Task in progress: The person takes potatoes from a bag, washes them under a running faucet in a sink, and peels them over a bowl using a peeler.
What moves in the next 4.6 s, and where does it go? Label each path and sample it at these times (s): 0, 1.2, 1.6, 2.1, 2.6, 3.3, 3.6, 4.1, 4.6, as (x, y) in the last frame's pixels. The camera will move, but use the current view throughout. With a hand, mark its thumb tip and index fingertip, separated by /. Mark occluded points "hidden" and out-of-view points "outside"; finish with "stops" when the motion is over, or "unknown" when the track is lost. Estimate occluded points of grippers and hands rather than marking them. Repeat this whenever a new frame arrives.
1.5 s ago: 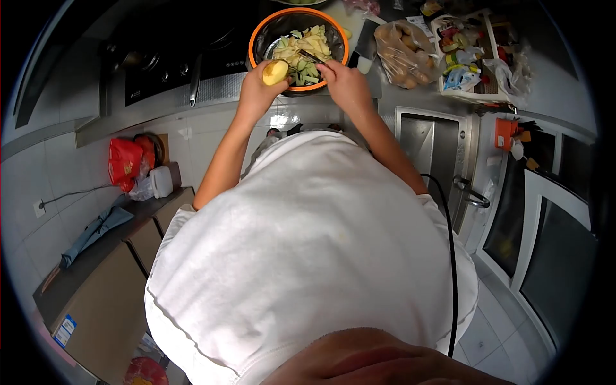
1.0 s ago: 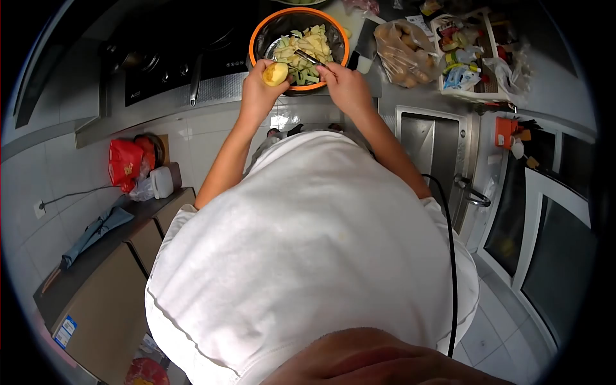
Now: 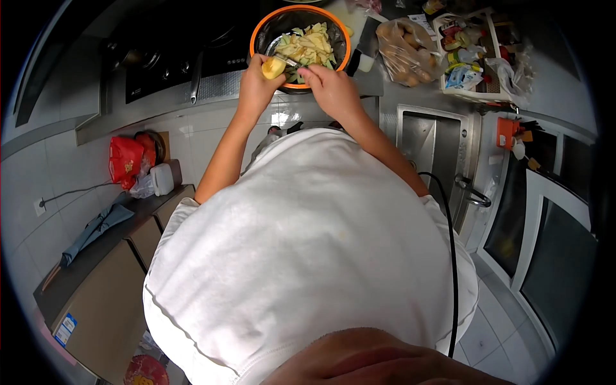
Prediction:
metal vegetable peeler: (292, 64) (314, 51) (291, 63) (298, 58) (308, 52) (308, 49) (304, 53) (285, 67) (295, 60)
left hand: (285, 75)/(270, 62) (291, 74)/(283, 64) (289, 69)/(275, 57) (291, 73)/(277, 60) (291, 69)/(273, 55) (289, 71)/(280, 59) (292, 77)/(286, 66) (293, 74)/(284, 62) (290, 72)/(282, 59)
right hand: (304, 72)/(313, 79) (313, 65)/(327, 72) (303, 75)/(316, 80) (309, 71)/(317, 74) (317, 63)/(329, 73) (314, 62)/(328, 71) (308, 64)/(323, 71) (298, 76)/(313, 81) (306, 72)/(317, 79)

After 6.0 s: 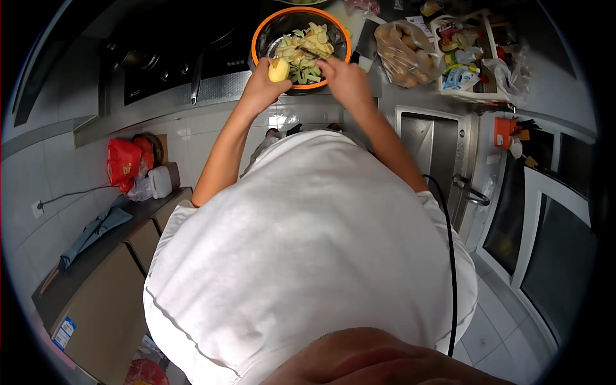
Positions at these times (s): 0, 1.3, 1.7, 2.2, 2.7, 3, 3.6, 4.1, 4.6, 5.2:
metal vegetable peeler: (312, 54) (309, 59) (315, 54) (337, 50) (413, 51) (413, 63) (441, 71) (449, 96) (451, 98) (446, 142)
pale yellow peeled potato: (278, 70) (278, 72) (280, 73) (280, 53) (363, 16) (342, 23) hidden hidden hidden (346, 19)
brown-skinned potato: hidden hidden hidden hidden hidden hidden hidden hidden (422, 75) (442, 55)
left hand: (290, 81)/(277, 68) (296, 83)/(285, 75) (296, 81)/(285, 73) (285, 48)/(294, 40) (365, 25)/(357, 16) (341, 26)/(336, 21) (430, 41)/(430, 42) (416, 51)/(420, 48) (417, 74)/(430, 75) (441, 63)/(439, 57)
right hand: (315, 66)/(327, 73) (317, 70)/(329, 80) (315, 66)/(329, 75) (340, 61)/(338, 70) (412, 59)/(400, 63) (412, 71)/(403, 76) (434, 78)/(437, 77) (442, 101)/(444, 101) (442, 100)/(443, 101) (439, 145)/(439, 143)

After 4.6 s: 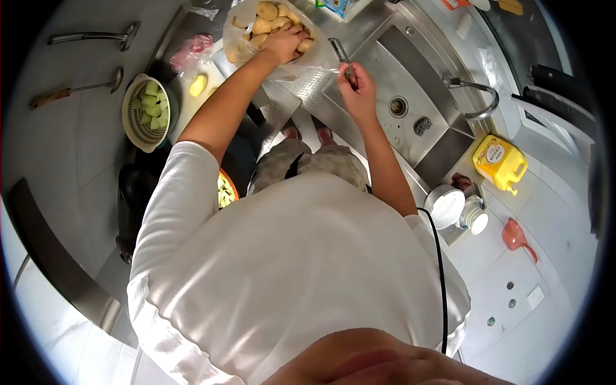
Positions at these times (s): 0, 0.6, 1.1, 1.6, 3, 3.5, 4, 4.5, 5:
metal vegetable peeler: (343, 56) (395, 87) (453, 78) (453, 108) (440, 125) stops
brown-skinned potato: (302, 44) (272, 41) (424, 109) (438, 119) (434, 112) stops
left hand: (298, 50)/(309, 34) (281, 56)/(276, 38) (429, 109)/(425, 106) (441, 118)/(439, 113) (445, 114)/(441, 105) (446, 112)/(443, 110) (439, 103)/(439, 105) stops
right hand: (337, 74)/(339, 71) (389, 99)/(389, 94) (449, 86)/(449, 83) (449, 111)/(447, 106) (436, 129)/(430, 126) stops

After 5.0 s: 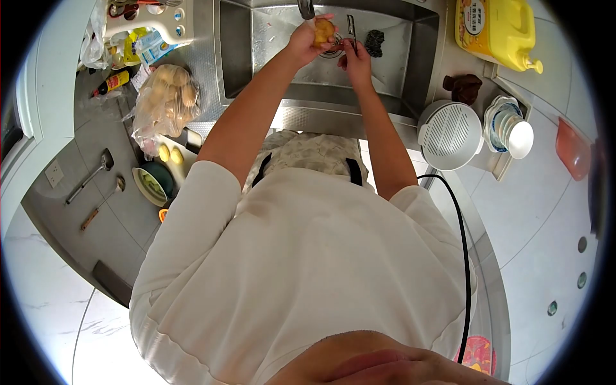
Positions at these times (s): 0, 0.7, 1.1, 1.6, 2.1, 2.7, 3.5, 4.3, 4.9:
metal vegetable peeler: (352, 31) (349, 30) (349, 30) (355, 26) (343, 35) (332, 45) (206, 108) (172, 251) (186, 249)
brown-skinned potato: (323, 32) (325, 31) (318, 33) (321, 29) (309, 47) (293, 74) (164, 181) (188, 250) (188, 246)
left hand: (319, 16)/(332, 15) (327, 15)/(336, 15) (322, 18)/(332, 16) (323, 16)/(333, 14) (321, 37)/(318, 35) (302, 76)/(298, 66) (159, 188)/(156, 167) (196, 251)/(182, 247) (193, 246)/(190, 242)
right hand: (346, 41)/(339, 42) (344, 40)/(337, 41) (344, 40)/(337, 41) (348, 36)/(342, 37) outside/(298, 5) (331, 50)/(334, 52) (218, 115)/(221, 111) (180, 255)/(178, 248) (186, 248)/(185, 241)

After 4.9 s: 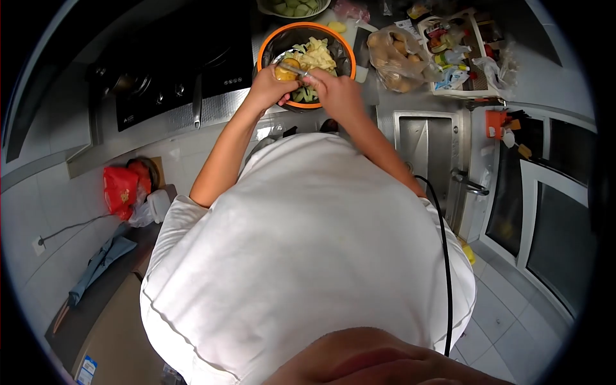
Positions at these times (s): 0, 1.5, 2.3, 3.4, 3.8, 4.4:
metal vegetable peeler: (295, 70) (302, 68) (311, 70) (321, 63) (290, 74) (323, 62)
left hand: (300, 84)/(295, 76) (294, 86)/(289, 82) (300, 97)/(297, 91) (302, 91)/(296, 85) (300, 87)/(297, 83) (303, 87)/(301, 80)
right hand: (310, 78)/(316, 76) (317, 78)/(320, 85) (320, 79)/(323, 80) (325, 71)/(331, 76) (305, 82)/(310, 86) (328, 70)/(337, 77)

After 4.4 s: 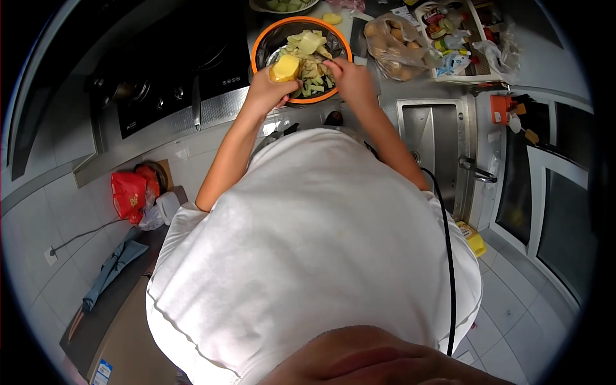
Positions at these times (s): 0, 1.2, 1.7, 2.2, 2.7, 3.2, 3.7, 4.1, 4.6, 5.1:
metal vegetable peeler: (318, 56) (290, 73) (307, 62) (319, 58) (320, 57) (311, 60) (319, 57) (292, 78) (321, 56) (324, 53)
left hand: (298, 83)/(296, 75) (293, 81)/(285, 66) (293, 77)/(288, 68) (298, 72)/(293, 61) (297, 88)/(299, 82) (290, 87)/(291, 69) (291, 85)/(289, 69) (295, 90)/(297, 83) (305, 84)/(303, 71) (305, 85)/(299, 73)
right hand: (323, 63)/(333, 69) (306, 80)/(314, 82) (318, 74)/(326, 78) (327, 70)/(336, 77) (318, 67)/(327, 73) (315, 71)/(324, 78) (324, 69)/(327, 78) (305, 87)/(315, 90) (328, 70)/(335, 79) (330, 64)/(341, 74)

